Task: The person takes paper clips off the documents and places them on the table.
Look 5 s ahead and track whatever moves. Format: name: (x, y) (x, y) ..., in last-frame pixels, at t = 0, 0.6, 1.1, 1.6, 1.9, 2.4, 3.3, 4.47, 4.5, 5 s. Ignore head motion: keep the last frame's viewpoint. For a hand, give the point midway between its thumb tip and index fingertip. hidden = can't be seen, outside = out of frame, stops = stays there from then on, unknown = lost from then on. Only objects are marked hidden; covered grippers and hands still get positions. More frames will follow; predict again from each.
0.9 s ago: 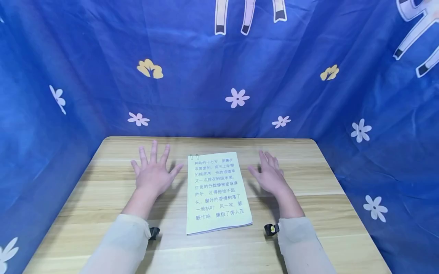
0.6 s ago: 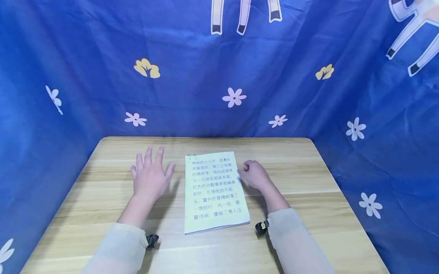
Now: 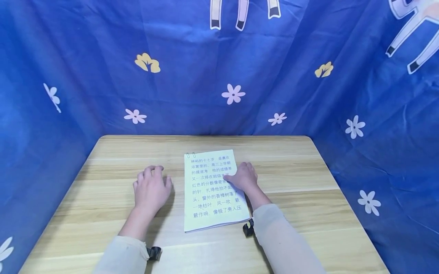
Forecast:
green paper clip: (187, 156) (187, 156) (189, 154) (189, 153) (189, 153) (190, 153) (182, 151) (167, 158) stops
left hand: (153, 173) (152, 172) (159, 163) (172, 152) (177, 151) (179, 152) (172, 151) (156, 159) (156, 159) (152, 155)

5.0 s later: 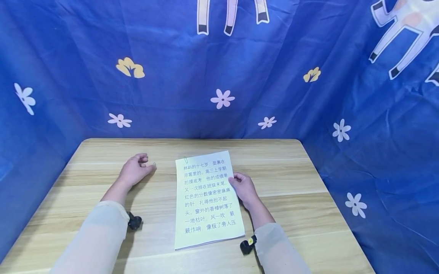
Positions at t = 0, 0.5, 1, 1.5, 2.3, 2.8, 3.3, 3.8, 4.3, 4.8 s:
green paper clip: (186, 161) (186, 160) (186, 160) (185, 160) (185, 159) (178, 157) (160, 159) (158, 163) stops
left hand: (138, 160) (131, 153) (164, 154) (173, 159) (174, 158) (166, 157) (148, 155) (147, 162) stops

